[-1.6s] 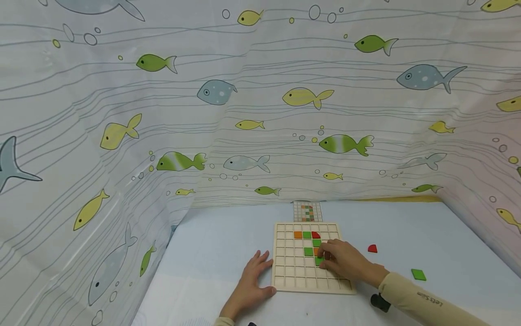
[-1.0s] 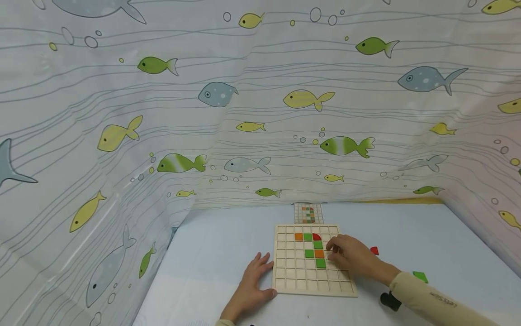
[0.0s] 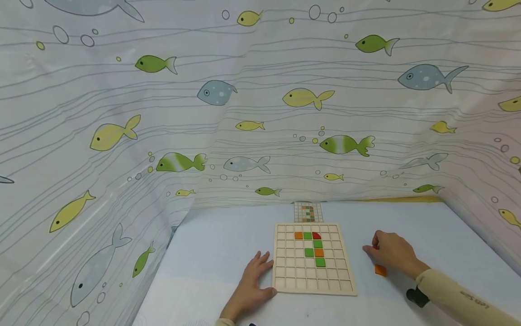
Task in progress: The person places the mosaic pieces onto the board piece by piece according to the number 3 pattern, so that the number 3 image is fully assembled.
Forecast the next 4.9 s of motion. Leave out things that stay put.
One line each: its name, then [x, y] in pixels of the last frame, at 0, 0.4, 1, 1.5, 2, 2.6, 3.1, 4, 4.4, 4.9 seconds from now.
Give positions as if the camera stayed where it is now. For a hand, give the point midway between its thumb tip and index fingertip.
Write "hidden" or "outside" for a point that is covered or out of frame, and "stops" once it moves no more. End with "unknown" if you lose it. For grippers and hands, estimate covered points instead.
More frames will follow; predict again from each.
red quarter-circle mosaic tile: [375, 247] [370, 250] [371, 250] [369, 248] [371, 249] [372, 249] [370, 248] [358, 250] [347, 253] [337, 258]
right hand: [368, 250] [364, 252] [366, 254] [366, 253] [368, 254] [370, 259] [369, 256] [356, 257] [345, 261] [334, 265]

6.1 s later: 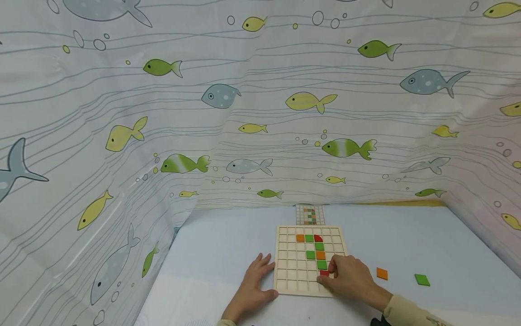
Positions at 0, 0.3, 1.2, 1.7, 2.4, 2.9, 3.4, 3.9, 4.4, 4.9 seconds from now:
right hand: [321, 280] [321, 280] [323, 278] [322, 277] [319, 278] [319, 278] [319, 279] [320, 278] [327, 274] [372, 266]

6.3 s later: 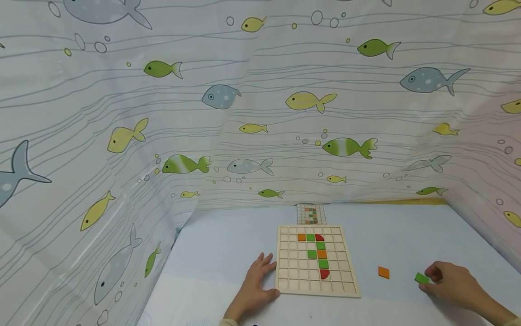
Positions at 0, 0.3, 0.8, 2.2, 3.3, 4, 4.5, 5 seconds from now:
green square mosaic tile: [422, 279] [423, 279] [418, 277] [347, 259] [316, 272] stops
right hand: [422, 286] [424, 287] [419, 287] [346, 264] [314, 278] stops

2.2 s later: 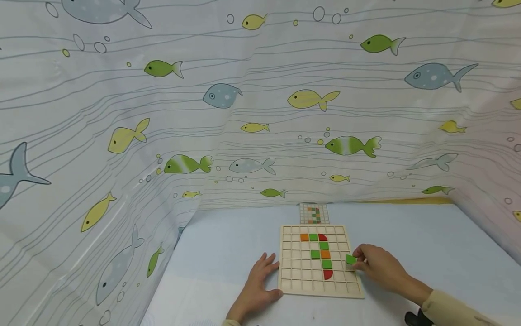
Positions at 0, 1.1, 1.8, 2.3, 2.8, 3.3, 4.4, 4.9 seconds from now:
green square mosaic tile: [351, 260] [319, 272] stops
right hand: [349, 264] [317, 278] [316, 278] [315, 279] [315, 278] [316, 276] [378, 276] [384, 277]

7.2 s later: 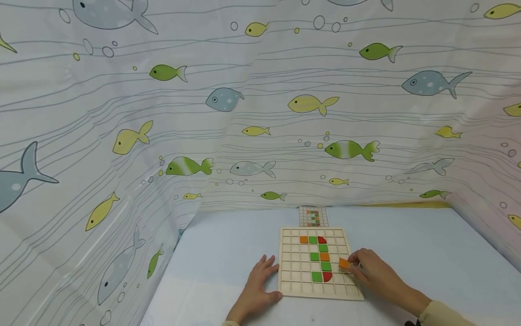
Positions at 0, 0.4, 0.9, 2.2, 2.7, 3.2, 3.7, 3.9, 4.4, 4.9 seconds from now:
orange square mosaic tile: [344, 264] [325, 266] [316, 266] [307, 276] [306, 275] [307, 275] [306, 276] [306, 276] [306, 276] hidden
right hand: [345, 270] [326, 271] [316, 271] [304, 281] stops

